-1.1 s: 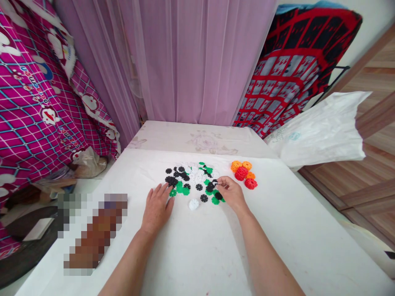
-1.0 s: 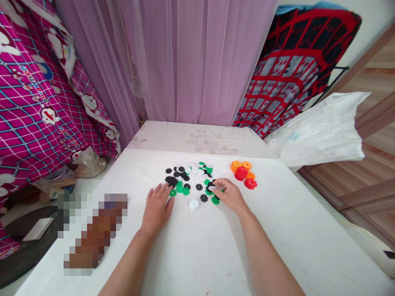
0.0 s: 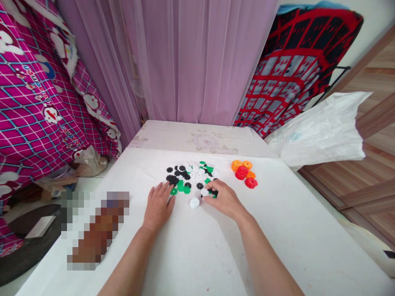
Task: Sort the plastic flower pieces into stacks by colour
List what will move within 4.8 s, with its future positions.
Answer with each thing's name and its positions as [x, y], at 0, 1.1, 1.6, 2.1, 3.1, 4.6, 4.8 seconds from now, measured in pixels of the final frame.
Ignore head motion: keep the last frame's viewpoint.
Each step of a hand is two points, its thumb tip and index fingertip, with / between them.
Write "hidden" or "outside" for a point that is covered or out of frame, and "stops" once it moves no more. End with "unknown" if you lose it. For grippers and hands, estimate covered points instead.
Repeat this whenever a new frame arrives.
white flower piece: hidden hidden [217, 173] [218, 175] [196, 201] hidden hidden
right hand: [205, 198]/[205, 191] [221, 201]/[220, 188] [218, 176]/[219, 171] [217, 178]/[218, 174] [198, 208]/[195, 196] [205, 189]/[199, 187] [189, 189]/[185, 188]

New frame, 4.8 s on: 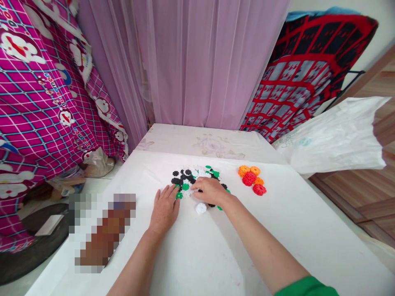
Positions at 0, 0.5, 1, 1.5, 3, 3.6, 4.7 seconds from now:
white flower piece: [191, 192] [191, 194] [204, 205] [202, 206] hidden hidden hidden
right hand: [195, 193]/[191, 192] [191, 198]/[187, 191] [207, 212]/[202, 197] [207, 212]/[202, 198] [215, 187]/[212, 184] [216, 193]/[217, 186] [217, 196]/[212, 193]

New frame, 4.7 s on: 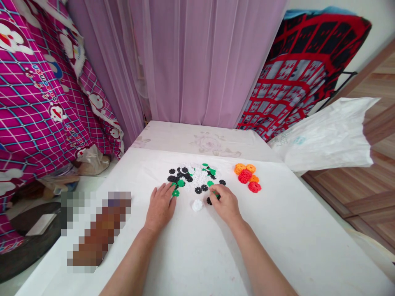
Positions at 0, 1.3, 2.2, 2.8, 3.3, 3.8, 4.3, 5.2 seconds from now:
white flower piece: hidden hidden [210, 185] [208, 190] [200, 203] hidden hidden hidden
right hand: [213, 193]/[208, 191] [207, 190]/[201, 188] [212, 187]/[209, 182] [210, 195]/[211, 187] [203, 207]/[204, 200] [209, 205]/[205, 209] [212, 198]/[205, 198] [201, 206]/[200, 199]

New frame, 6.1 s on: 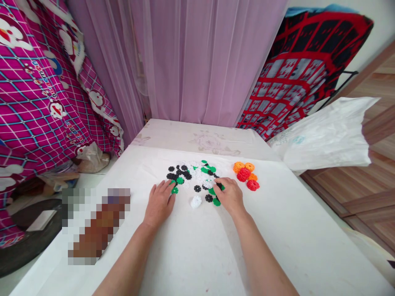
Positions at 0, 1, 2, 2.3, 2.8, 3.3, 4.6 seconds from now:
white flower piece: hidden [212, 185] [198, 199] [197, 201] hidden hidden hidden
right hand: [216, 185]/[213, 182] [212, 186]/[212, 183] [199, 204]/[195, 194] [201, 206]/[194, 198] [217, 188]/[212, 188] [209, 189]/[209, 185] [212, 186]/[209, 184]

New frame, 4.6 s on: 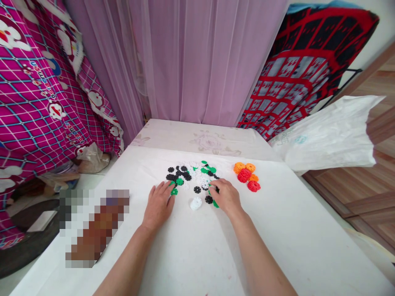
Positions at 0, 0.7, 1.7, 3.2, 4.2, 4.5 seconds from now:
white flower piece: hidden [208, 185] [206, 193] [200, 199] hidden hidden
right hand: [212, 187]/[209, 185] [209, 188]/[209, 185] [213, 193]/[208, 191] [202, 204]/[201, 198] [209, 204]/[202, 204] [210, 209]/[200, 190]

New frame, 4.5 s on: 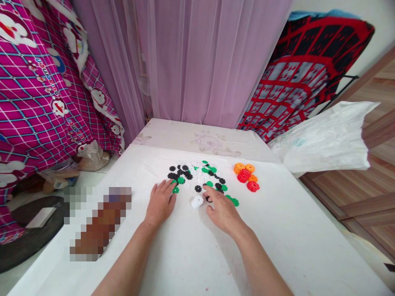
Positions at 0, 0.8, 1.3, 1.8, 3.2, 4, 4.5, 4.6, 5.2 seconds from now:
stack of white flower pieces: [197, 202] [199, 200] [238, 185] [242, 185] [245, 184] stops
right hand: [211, 208]/[201, 189] [199, 205]/[201, 184] [235, 190]/[242, 175] [239, 188]/[247, 175] [243, 192]/[239, 191] [246, 194]/[241, 191] [251, 188]/[252, 182] [249, 188]/[250, 182] [249, 191]/[248, 188]

